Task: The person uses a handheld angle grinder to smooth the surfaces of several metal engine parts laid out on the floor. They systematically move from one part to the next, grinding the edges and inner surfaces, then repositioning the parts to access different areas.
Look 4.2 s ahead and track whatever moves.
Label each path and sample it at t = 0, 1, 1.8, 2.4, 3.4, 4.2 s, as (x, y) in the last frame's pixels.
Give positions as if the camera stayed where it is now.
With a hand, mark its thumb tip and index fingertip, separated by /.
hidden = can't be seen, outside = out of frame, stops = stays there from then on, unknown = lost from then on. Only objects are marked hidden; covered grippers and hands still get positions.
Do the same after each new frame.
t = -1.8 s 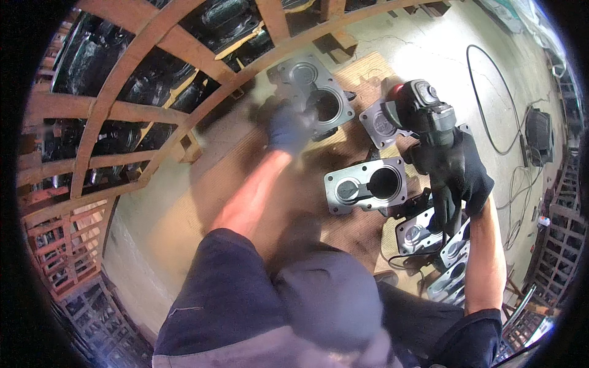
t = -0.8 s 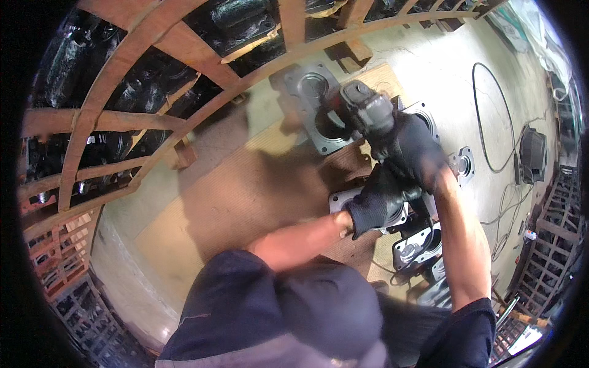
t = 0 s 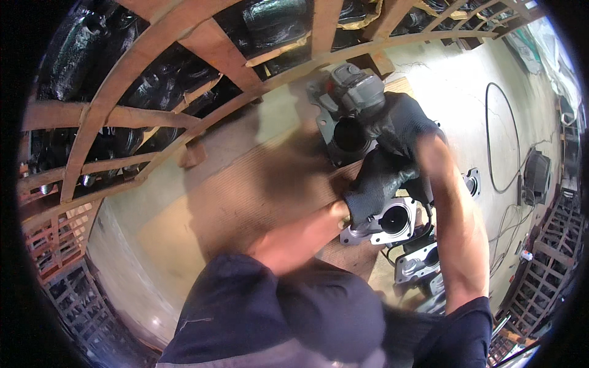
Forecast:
corded angle grinder: (379, 120) (385, 110) (382, 113) (366, 172) (398, 129) (414, 189)
left hand: (412, 167)/(416, 154) (412, 161)/(414, 146) (412, 163)/(412, 151) (399, 233)/(401, 211) (426, 178)/(432, 176) (425, 239)/(430, 219)
right hand: (370, 132)/(369, 123) (374, 124)/(376, 112) (372, 124)/(376, 111) (362, 176)/(369, 161) (393, 134)/(394, 124) (409, 202)/(414, 189)

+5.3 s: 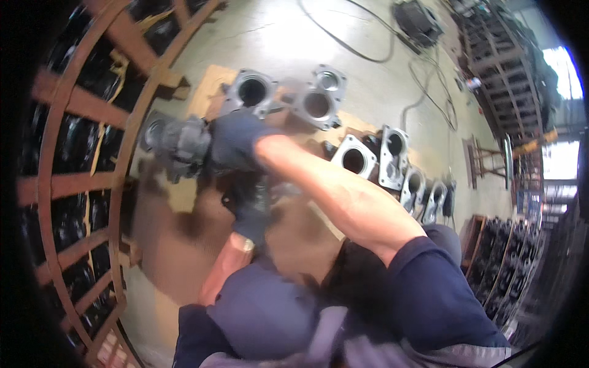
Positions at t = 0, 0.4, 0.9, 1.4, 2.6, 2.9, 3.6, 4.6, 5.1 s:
corded angle grinder: (216, 156) (211, 86) (441, 87) (437, 34) outside (493, 135) (453, 128) (432, 101) (431, 106)
metal engine casting: (434, 203) (434, 203) (434, 203) (434, 203) (434, 203) (434, 203) (434, 203) (439, 188) (431, 138)
left hand: (256, 183)/(244, 165) (255, 129)/(243, 111) (442, 147)/(434, 144) (454, 32)/(437, 19) (404, 41)/(385, 26) (505, 143)/(492, 126) (454, 178)/(440, 152) (441, 156)/(427, 131) (439, 151)/(426, 130)
right hand: (219, 161)/(225, 147) (215, 110)/(235, 76) (427, 77)/(422, 63) (415, 163)/(404, 151) (336, 234)/(323, 233) (404, 244)/(401, 241) (429, 249)/(422, 239) (431, 198)/(427, 198) (426, 146)/(418, 143)

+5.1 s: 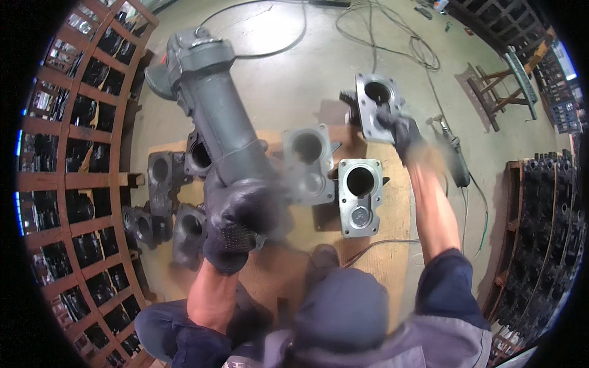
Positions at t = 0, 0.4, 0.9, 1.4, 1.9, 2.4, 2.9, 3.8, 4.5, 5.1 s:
corded angle grinder: (221, 124) (214, 132) (231, 118) (287, 147) (420, 166) (420, 145) (417, 130) (402, 129) (405, 122) (431, 162)
metal engine casting: (360, 196) (360, 196) (364, 196) (373, 154) stops
metal engine casting: (379, 108) (347, 72) stops
left hand: (260, 178)/(262, 144) (258, 190)/(257, 155) (259, 179)/(260, 145) (324, 210)/(318, 173) (421, 225)/(410, 201) (431, 197)/(414, 180) (434, 177)/(411, 160) (428, 165)/(427, 167) (428, 156)/(427, 162) (440, 211)/(431, 208)
right hand: (389, 117)/(378, 117) (356, 79)/(357, 86) (369, 169)/(373, 152) (377, 119)/(381, 106) (434, 164)/(411, 152) (423, 124)/(416, 130) (419, 115)/(415, 124) (390, 123)/(389, 115) (394, 116)/(394, 113) (430, 152)/(425, 153)

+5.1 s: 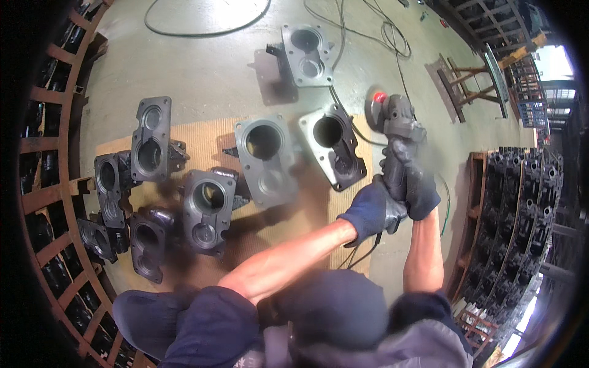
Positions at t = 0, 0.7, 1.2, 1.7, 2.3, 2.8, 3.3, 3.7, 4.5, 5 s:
corded angle grinder: (398, 156) (393, 204) (389, 218) (391, 212) (392, 198) (382, 201) (373, 204) (377, 206) (367, 239) (367, 239)
metal engine casting: (266, 160) (266, 160) (266, 159) (272, 151) (254, 117) (240, 97) (219, 104) stops
left hand: (407, 208)/(396, 203) (372, 245)/(369, 222) (260, 150)/(240, 114) (253, 131)/(240, 117) (238, 95)/(229, 88) (219, 81)/(209, 78) (103, 84)/(98, 66) (109, 166)/(102, 145) (161, 225)/(155, 204) (180, 216)/(176, 206)
right hand: (397, 146)/(390, 146) (389, 203)/(384, 195) (398, 209)/(388, 201) (399, 205)/(382, 198) (379, 164)/(366, 167) (377, 160)/(364, 164) (389, 196)/(375, 197) (377, 193)/(378, 205) outside outside

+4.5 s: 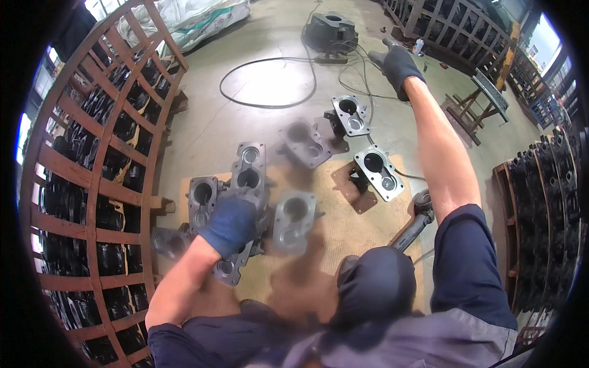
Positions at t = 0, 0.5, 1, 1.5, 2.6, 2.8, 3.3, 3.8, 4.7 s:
left hand: (265, 214)/(263, 198) (276, 216)/(273, 210) (278, 218)/(272, 210) (276, 219)/(278, 205) (280, 224)/(280, 212) (281, 216)/(278, 205) (141, 139)/(139, 136) (157, 147)/(148, 138) (139, 122)/(139, 118)
right hand: (370, 55)/(386, 42) (375, 49)/(390, 36) (371, 48)/(386, 37) (377, 55)/(387, 40) (381, 67)/(387, 54) (380, 62)/(392, 56) (429, 59)/(418, 63) (435, 60)/(425, 63) (542, 148)/(536, 150)

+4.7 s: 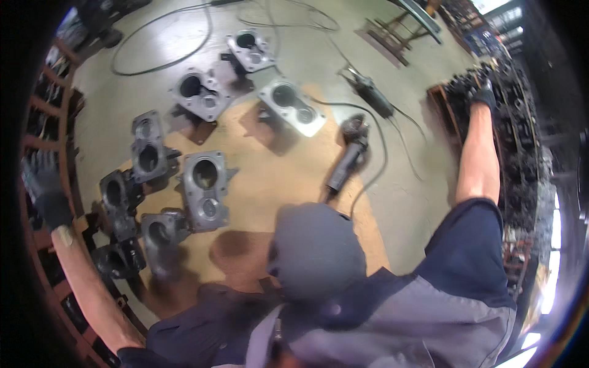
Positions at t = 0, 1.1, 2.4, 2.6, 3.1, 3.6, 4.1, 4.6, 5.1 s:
metal engine casting: (206, 190) (206, 190) (206, 190) (206, 190) (206, 190) (193, 152) (175, 106) (171, 96) (171, 96)
metal engine casting: (148, 146) (146, 150) (119, 98) stops
metal engine casting: (200, 94) (200, 94) (187, 83) (171, 61) (166, 61) (160, 61) stops
metal engine casting: (292, 107) (284, 112) (285, 110) (285, 112) (298, 113) (279, 117) (241, 103) (247, 84) (227, 89)
right hand: (480, 71)/(473, 72) (289, 98)/(300, 85) (290, 100)/(298, 90) (288, 101)/(296, 91) (296, 98)/(304, 92) (280, 105)/(287, 91) (242, 92)/(248, 82) (265, 68)/(267, 66) (169, 231)/(171, 210)

